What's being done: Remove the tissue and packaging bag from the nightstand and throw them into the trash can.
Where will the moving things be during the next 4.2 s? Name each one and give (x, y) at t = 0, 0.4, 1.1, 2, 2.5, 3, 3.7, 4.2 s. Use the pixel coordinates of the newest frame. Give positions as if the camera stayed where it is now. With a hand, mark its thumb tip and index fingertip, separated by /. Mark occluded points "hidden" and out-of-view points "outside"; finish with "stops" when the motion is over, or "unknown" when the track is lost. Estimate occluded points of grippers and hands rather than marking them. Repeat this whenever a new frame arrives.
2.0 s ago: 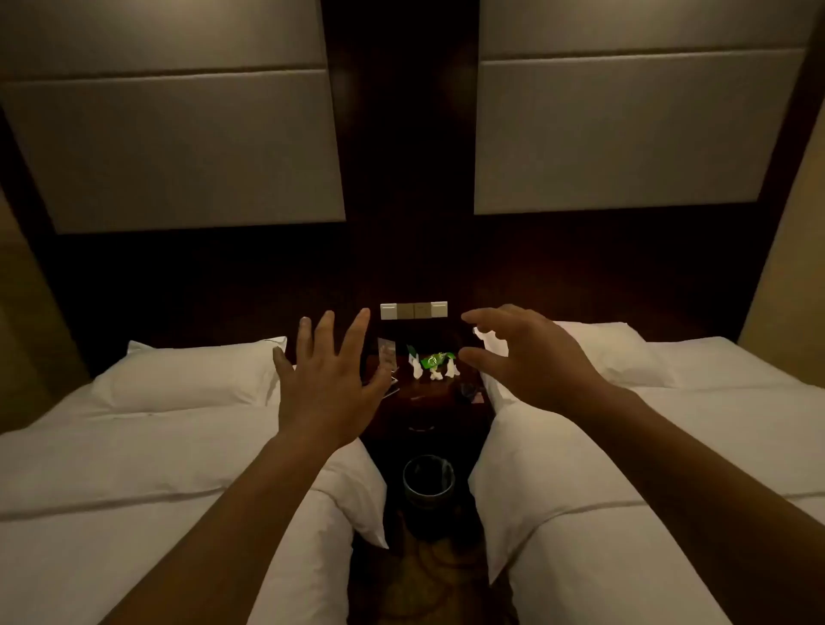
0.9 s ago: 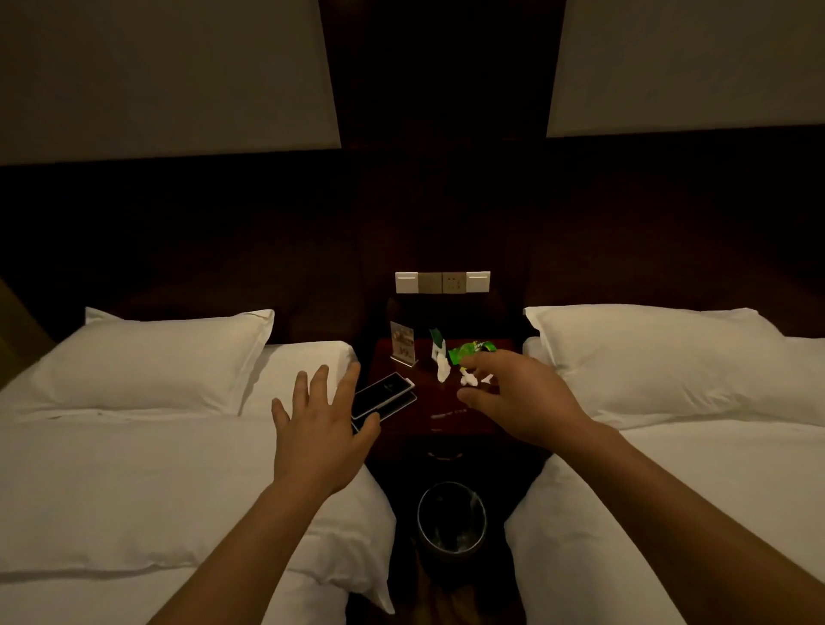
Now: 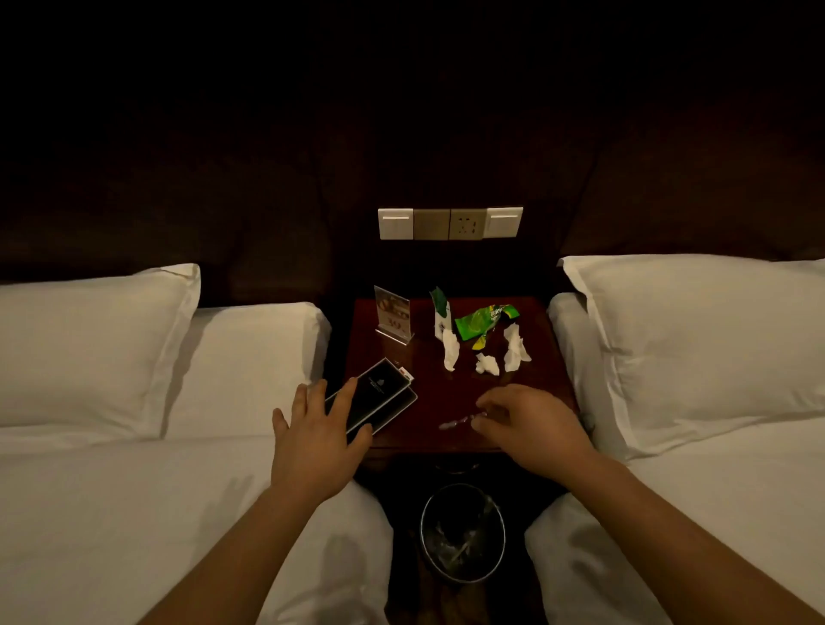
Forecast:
small crumpled white tissue: (487, 365) (487, 365) (484, 370) (442, 491) stops
wide crumpled white tissue: (514, 347) (514, 347) (514, 347) (514, 347) (510, 343) (489, 364) (456, 508) (447, 477)
left hand: (364, 420)/(348, 374) (390, 403)/(383, 373) (400, 392)/(391, 367) stops
right hand: (471, 417)/(474, 397) (472, 406)/(473, 388) (481, 369)/(484, 368) (472, 483)/(464, 473) (499, 355)/(519, 331) (489, 376)/(490, 371) (465, 509)/(452, 491) (466, 384)/(462, 369)

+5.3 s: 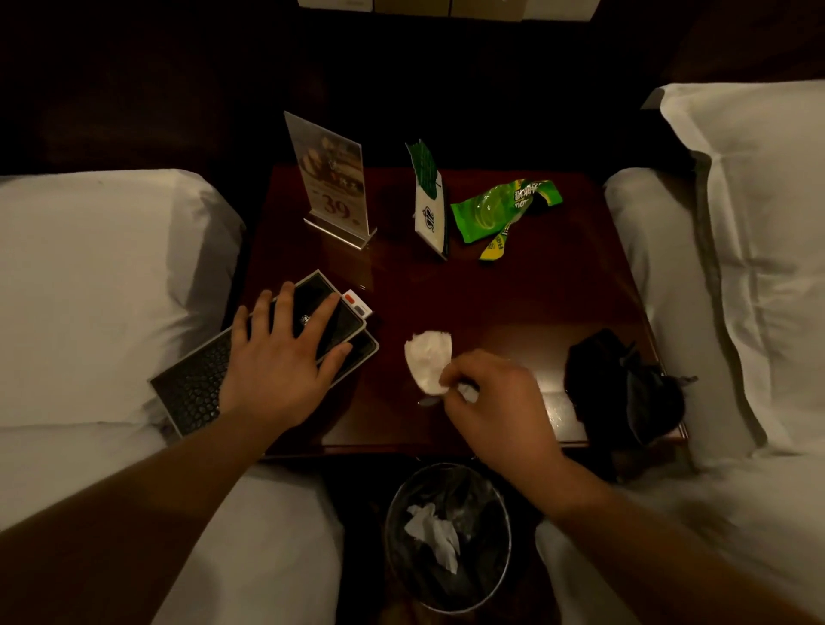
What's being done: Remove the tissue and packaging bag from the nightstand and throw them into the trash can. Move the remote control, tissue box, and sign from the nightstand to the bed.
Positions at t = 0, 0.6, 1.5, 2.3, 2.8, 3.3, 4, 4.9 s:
long folded white tissue: (432, 363) (433, 541) (446, 525) (446, 525) (446, 525) (446, 525) hidden hidden
green packaging bag: (500, 209) (500, 209) (503, 203) (506, 305) (507, 504) (459, 508) (418, 512) (418, 512)
left hand: (342, 342)/(327, 293) (343, 343)/(329, 295) (343, 344)/(328, 298) (343, 343)/(327, 298) (344, 345)/(328, 297) (344, 343)/(328, 296) (343, 350)/(332, 299) (239, 396)/(241, 319)
right hand: (450, 391)/(441, 385) (458, 545)/(438, 525) (483, 244)/(494, 224) (511, 299)/(515, 311) (518, 526)/(525, 538) (455, 533)/(452, 538) (432, 384)/(423, 376) (393, 234)/(438, 204)

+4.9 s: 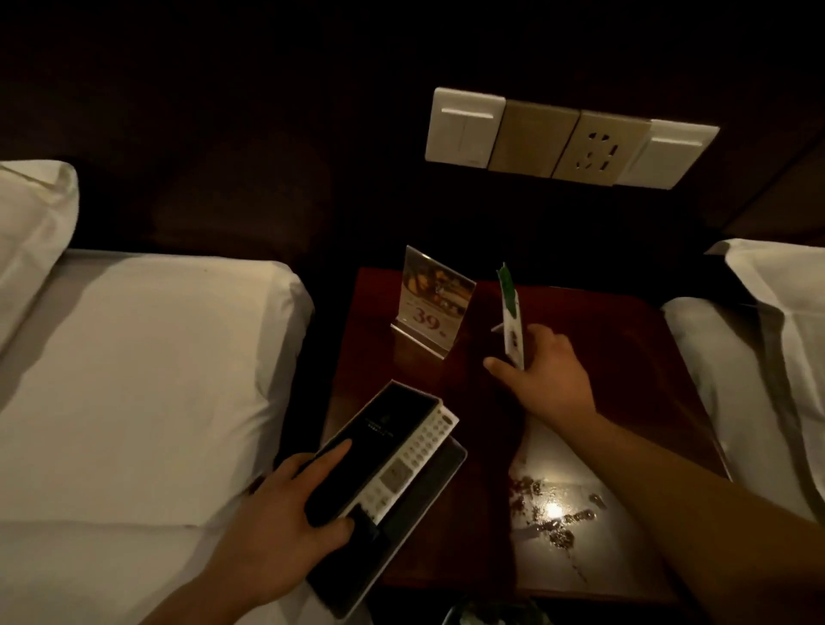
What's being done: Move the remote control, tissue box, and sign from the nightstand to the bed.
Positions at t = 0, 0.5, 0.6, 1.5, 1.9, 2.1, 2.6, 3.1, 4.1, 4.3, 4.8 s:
black case with white remote control: (366, 481) (369, 490) (370, 491) (343, 535) outside outside hidden hidden hidden hidden hidden
green and white card sign: (512, 318) (511, 320) (515, 328) (552, 403) (400, 475) (196, 605) outside hidden hidden hidden hidden
left hand: (350, 527)/(350, 437) (388, 562)/(360, 464) (402, 567)/(364, 450) outside/(316, 503) outside outside unknown
right hand: (487, 359)/(525, 331) (531, 357)/(533, 349) (540, 365)/(539, 364) (587, 444)/(577, 453) (436, 543)/(427, 553) outside unknown

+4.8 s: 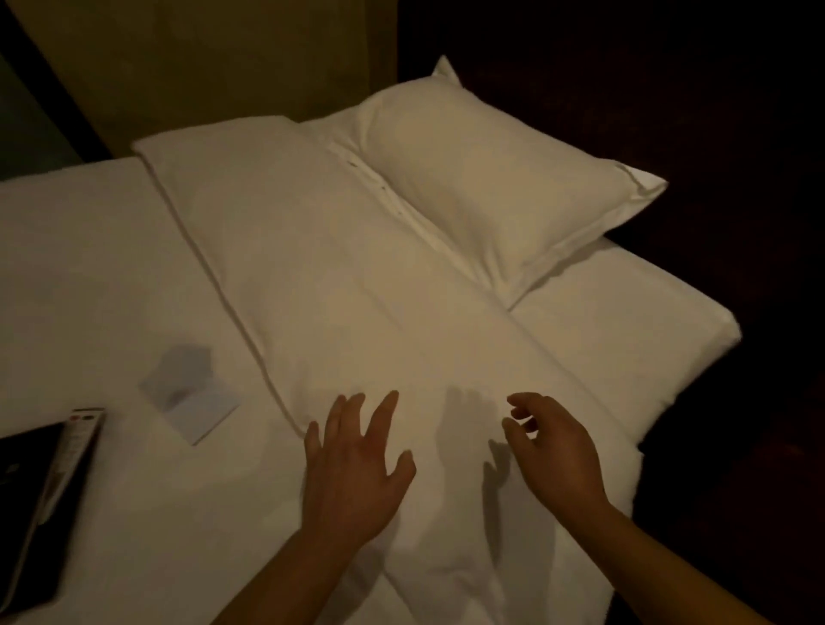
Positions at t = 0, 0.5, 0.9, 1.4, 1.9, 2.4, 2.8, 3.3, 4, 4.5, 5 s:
acrylic sign marked 39: outside outside outside outside (797, 428) (435, 419) (206, 467) (106, 482) (88, 482) stops
left hand: (409, 448)/(390, 386) (634, 447)/(605, 385) (791, 495)/(759, 427) outside/(801, 444) (783, 427)/(799, 417) (421, 433)/(435, 440) (178, 491)/(194, 491) (93, 514)/(93, 495) (90, 499)/(97, 490) (199, 484)/(173, 450) (433, 447)/(410, 398)
right hand: (509, 420)/(506, 397) (784, 471)/(785, 449) outside outside outside (534, 458)/(528, 417) (314, 477)/(318, 436) (221, 491)/(224, 450) (211, 477)/(213, 445) (267, 459)/(270, 422) (467, 448)/(470, 407)

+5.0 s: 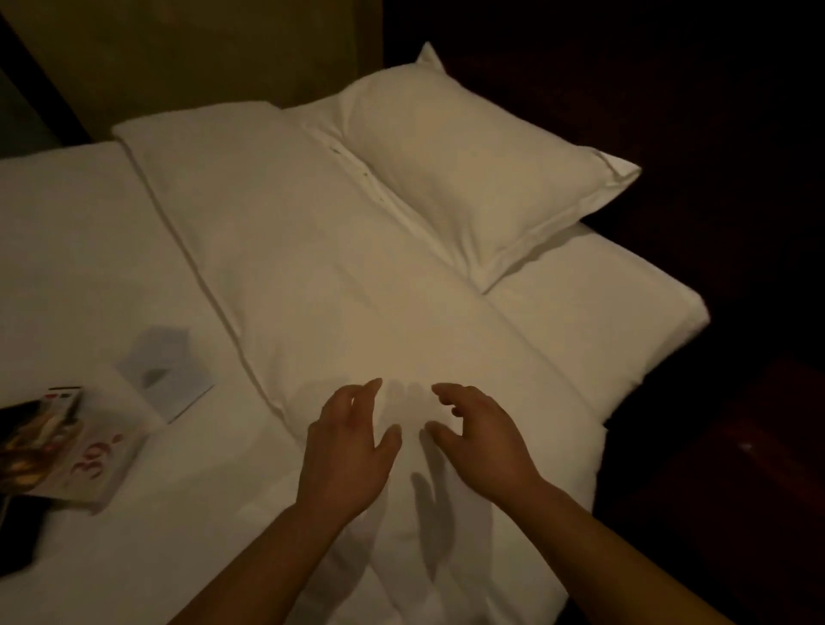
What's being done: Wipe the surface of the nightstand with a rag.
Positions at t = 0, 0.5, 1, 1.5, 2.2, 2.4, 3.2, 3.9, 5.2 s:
left hand: (395, 418)/(376, 373) (645, 458)/(623, 404) (781, 528)/(768, 487) (804, 545)/(810, 508) (801, 547)/(805, 507) (804, 548)/(802, 508) (796, 545)/(797, 508) (797, 544)/(799, 507) (763, 519)/(767, 490)
right hand: (428, 419)/(433, 381) (677, 467)/(680, 425) outside outside outside outside outside outside (811, 558)/(823, 524)

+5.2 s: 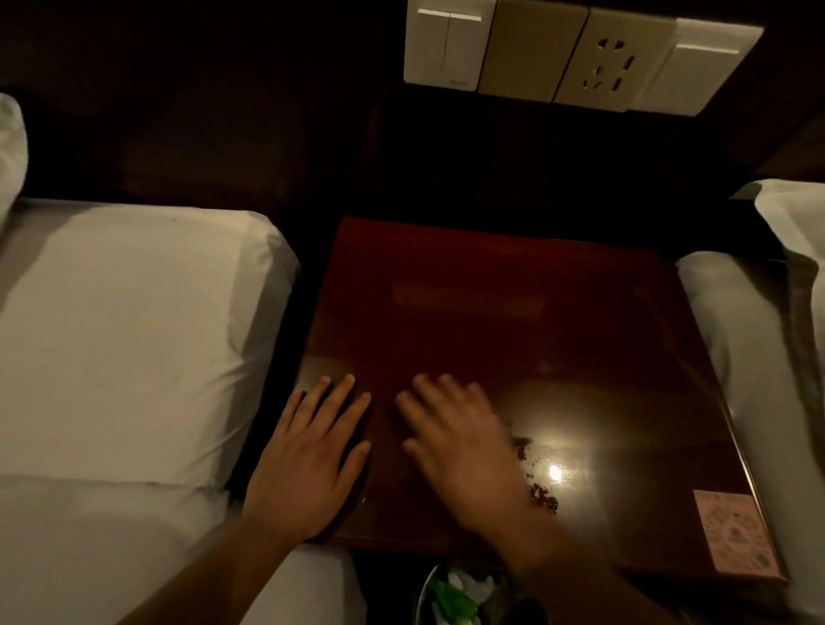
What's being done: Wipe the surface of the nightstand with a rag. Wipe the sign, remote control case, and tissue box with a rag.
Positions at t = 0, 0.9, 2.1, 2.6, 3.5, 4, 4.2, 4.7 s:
black rag: hidden (410, 458) (482, 460) (409, 506) (369, 450) (122, 484) outside hidden
left hand: (363, 442)/(362, 398) (359, 439)/(343, 399) (314, 530)/(270, 449) (290, 555)/(288, 472) (223, 503)/(211, 446) outside outside unknown
right hand: (412, 440)/(406, 394) (411, 494)/(408, 436) (474, 472)/(490, 421) (411, 533)/(400, 483) (343, 451)/(336, 440) (97, 505)/(82, 484) outside unknown

